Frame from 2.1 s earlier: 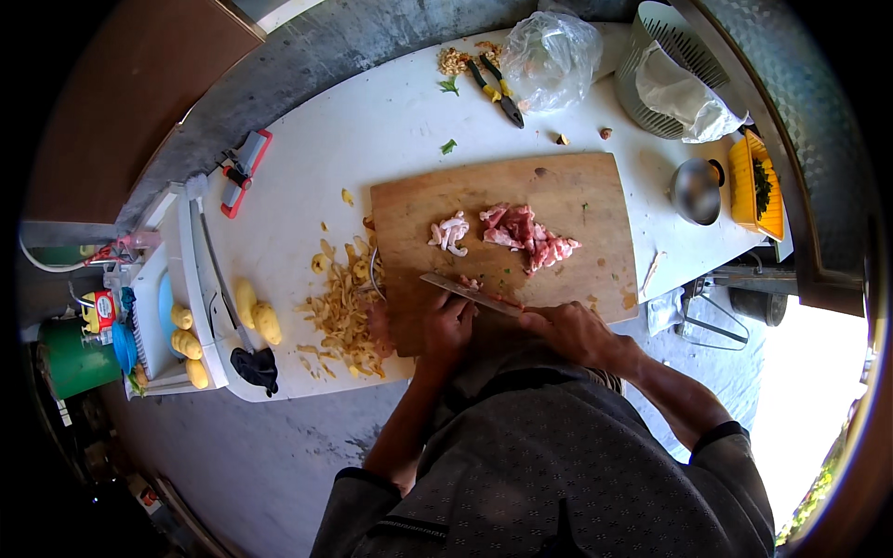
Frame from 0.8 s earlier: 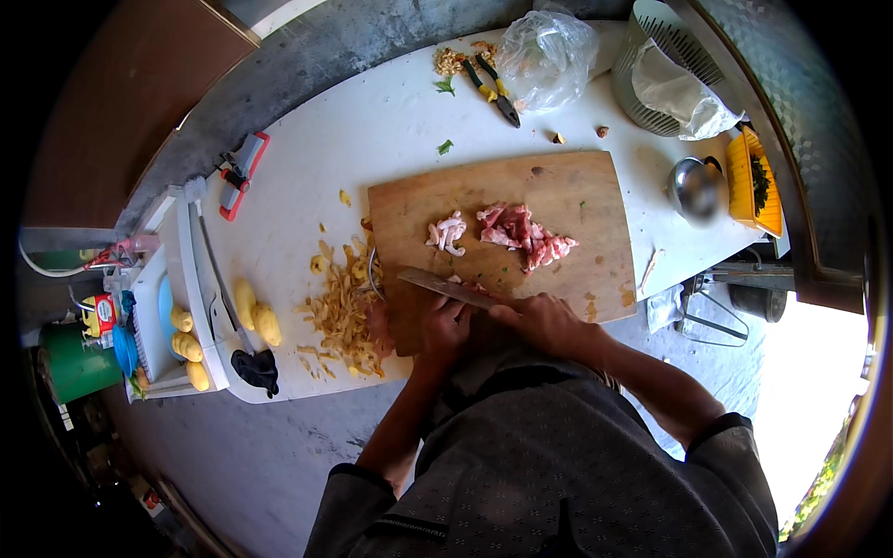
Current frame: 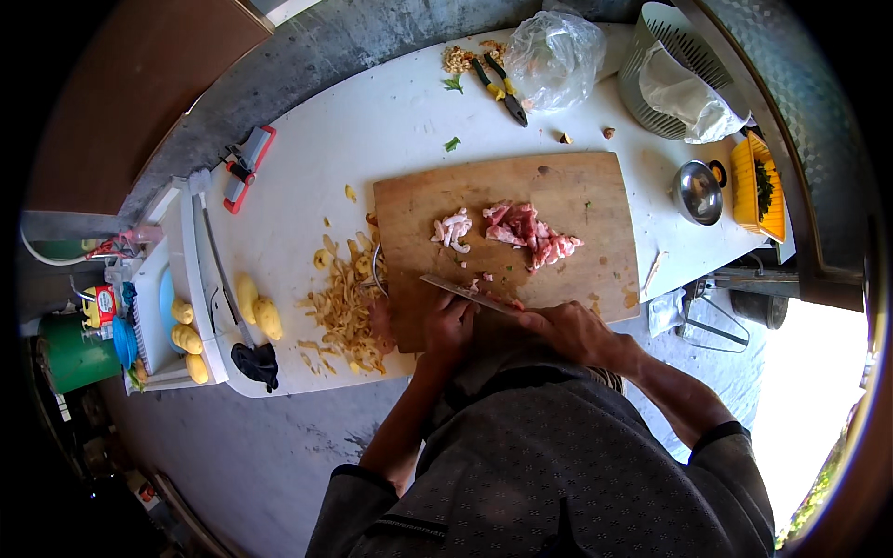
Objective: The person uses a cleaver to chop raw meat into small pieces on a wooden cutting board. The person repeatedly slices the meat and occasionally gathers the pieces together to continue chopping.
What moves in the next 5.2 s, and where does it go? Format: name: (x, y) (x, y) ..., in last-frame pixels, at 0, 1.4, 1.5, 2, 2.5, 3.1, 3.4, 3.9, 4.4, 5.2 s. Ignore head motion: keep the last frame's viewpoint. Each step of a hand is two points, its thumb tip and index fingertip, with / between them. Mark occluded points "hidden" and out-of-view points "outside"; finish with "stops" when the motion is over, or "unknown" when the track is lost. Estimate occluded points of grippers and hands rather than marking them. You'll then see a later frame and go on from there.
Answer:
steel cleaver: (477, 297) (474, 307) (475, 307) (457, 281) (476, 306) (484, 281) (481, 304) (487, 312) (455, 287) (492, 310)
diced raw meat pieces: (469, 289) (468, 292) (469, 292) (474, 279) (477, 282) (484, 266) stops
right hand: (524, 316)/(524, 314) (520, 330)/(530, 332) (521, 332)/(531, 332) (498, 307)/(501, 303) (523, 334)/(526, 320) (523, 312)/(522, 302) (526, 331)/(527, 317) (531, 341)/(533, 325) (499, 313)/(499, 298) (538, 338)/(538, 320)

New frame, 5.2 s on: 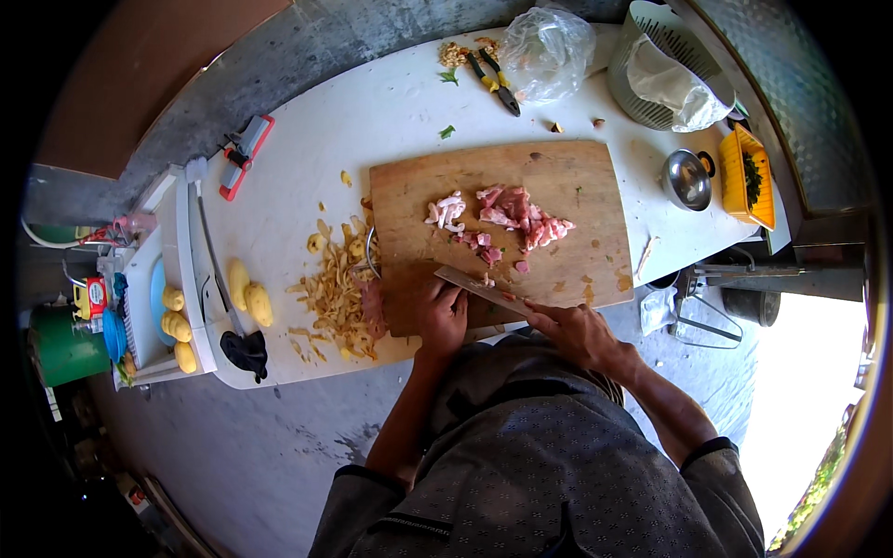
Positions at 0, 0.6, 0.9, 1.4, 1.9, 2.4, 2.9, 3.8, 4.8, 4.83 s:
steel cleaver: (487, 292) (468, 285) (440, 264) (473, 274) (484, 271) (482, 272) (476, 281) (455, 252) (509, 276) (510, 275)
left hand: (466, 292)/(465, 280) (465, 292)/(467, 276) (466, 292)/(466, 275) (466, 291)/(463, 286) (454, 277)/(450, 272) (450, 267)/(447, 255) (454, 272)/(453, 258) (442, 260)/(439, 252) (505, 259)/(523, 252) (503, 259)/(522, 252)
right hand: (533, 318)/(532, 303) (510, 306)/(515, 303) (483, 288)/(485, 283) (515, 302)/(513, 292) (526, 304)/(522, 295) (527, 304)/(524, 295) (521, 310)/(519, 303) (493, 285)/(496, 277) (506, 304)/(524, 278) (506, 305)/(525, 278)

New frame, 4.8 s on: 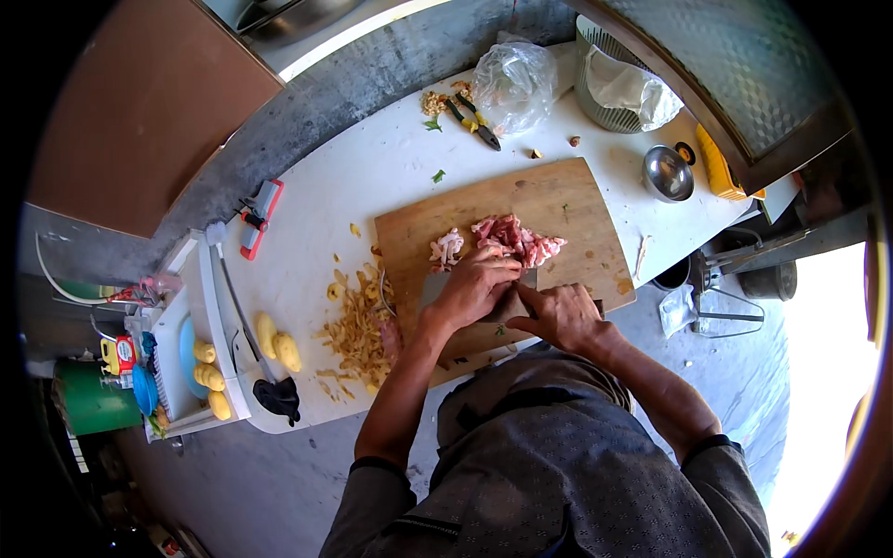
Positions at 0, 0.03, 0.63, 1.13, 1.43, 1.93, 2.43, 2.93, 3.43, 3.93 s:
steel cleaver: (511, 297) (511, 297) (512, 284) (500, 298) (511, 303) (550, 335) (585, 329) (574, 321) (564, 319) (574, 325)
diced raw meat pieces: hidden hidden hidden (475, 266) (477, 269) (478, 269) (487, 263) (444, 247) (453, 267) (457, 256)
left hand: (505, 283)/(521, 274) (504, 283)/(519, 274) (494, 285)/(499, 273) (441, 258)/(440, 254) (459, 292)/(450, 275) (493, 313)/(497, 285) (518, 299)/(517, 294) (462, 278)/(461, 270) (470, 307)/(471, 296) (450, 268)/(451, 264)
right hand: (511, 323)/(525, 297) (511, 324)/(526, 297) (518, 314)/(536, 295) (533, 329)/(550, 306) (542, 336)/(558, 311) (588, 369)/(606, 351) (616, 371)/(625, 349) (604, 365)/(614, 345) (581, 366)/(596, 365) (576, 378)/(591, 379)

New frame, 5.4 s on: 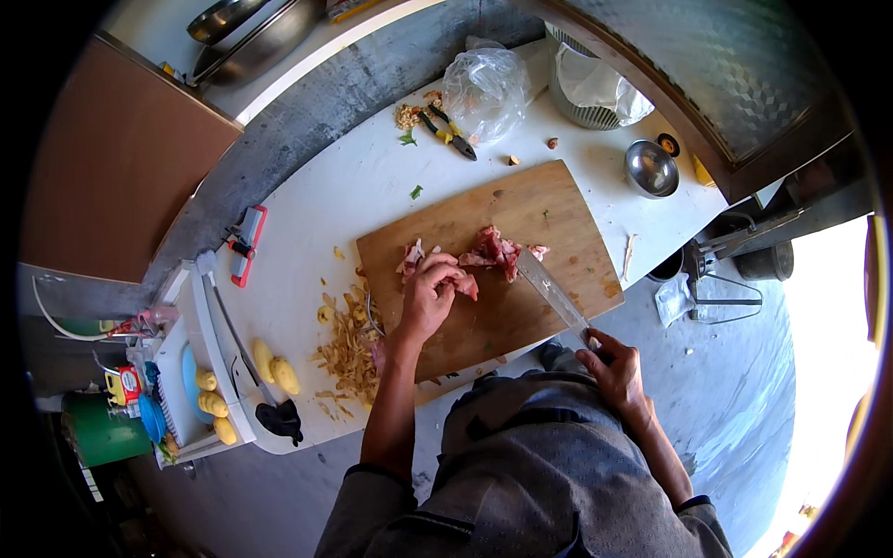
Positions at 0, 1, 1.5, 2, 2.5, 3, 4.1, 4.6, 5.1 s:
steel cleaver: (553, 293) (496, 317) (480, 320) (491, 322) (452, 309) (481, 322) (471, 313) (487, 326) (471, 307)
strip of raw meat: (462, 283) (442, 312) (447, 320) (452, 321) (448, 313) (458, 315) stops
left hand: (449, 281)/(456, 275) (462, 320)/(451, 304) (461, 318)/(454, 299) (462, 316)/(459, 306) (463, 318)/(460, 305) (462, 321)/(457, 307) stops
right hand: (579, 354)/(589, 332) (544, 350)/(552, 341) (527, 348)/(530, 342) (544, 340)/(548, 343) (503, 326)/(509, 323) (533, 341)/(538, 343) (524, 327)/(525, 328) (535, 344)/(544, 346) (506, 321)/(509, 321)

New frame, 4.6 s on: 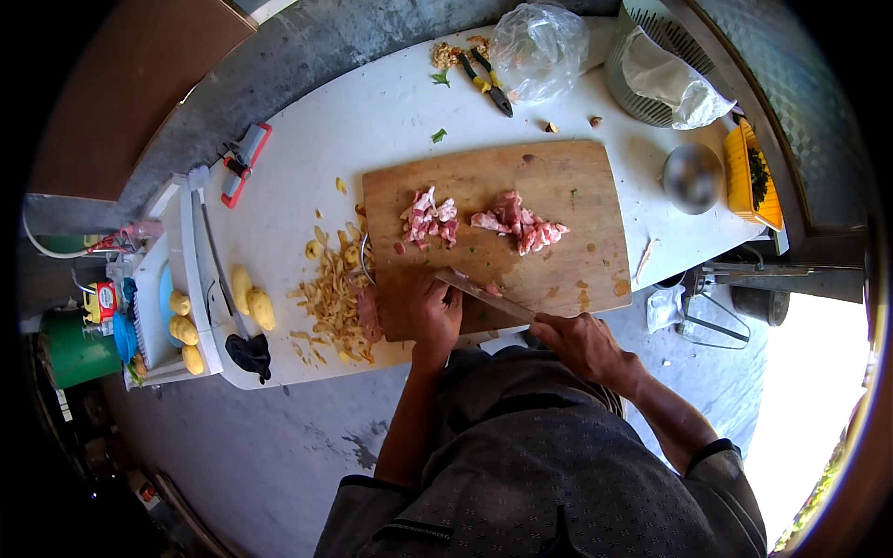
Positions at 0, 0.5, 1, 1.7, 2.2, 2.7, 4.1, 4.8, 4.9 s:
steel cleaver: (488, 297) (475, 272) (484, 300) (461, 270) (484, 301) (445, 276) (486, 306) (449, 276) (429, 268)
right hand: (536, 329)/(543, 331) (511, 297)/(511, 296) (532, 333)/(537, 333) (506, 302)/(508, 304) (533, 333)/(535, 333) (492, 309)/(506, 308) (537, 340)/(541, 340) (488, 310)/(496, 309) (475, 304)/(482, 300)

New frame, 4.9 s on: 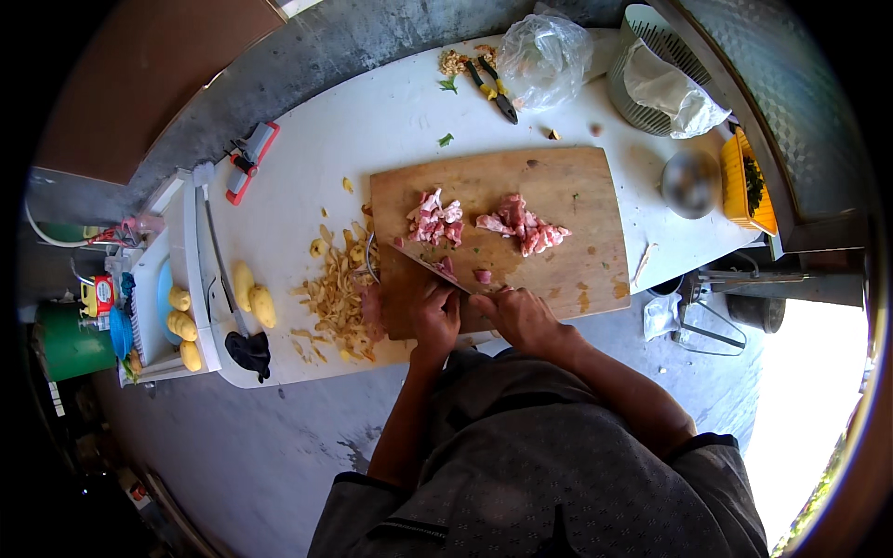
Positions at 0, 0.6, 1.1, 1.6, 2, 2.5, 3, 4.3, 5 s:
steel cleaver: (434, 269) (483, 283) (476, 297) (429, 270) (467, 283) (486, 308) (466, 294) (454, 289) (467, 303)
right hand: (479, 305)/(485, 301) (533, 319)/(535, 322) (523, 330)/(528, 334) (485, 304)/(486, 295) (523, 315)/(523, 317) (535, 343)/(537, 346) (510, 324)/(513, 324) (500, 320)/(504, 321) (518, 333)/(520, 334)

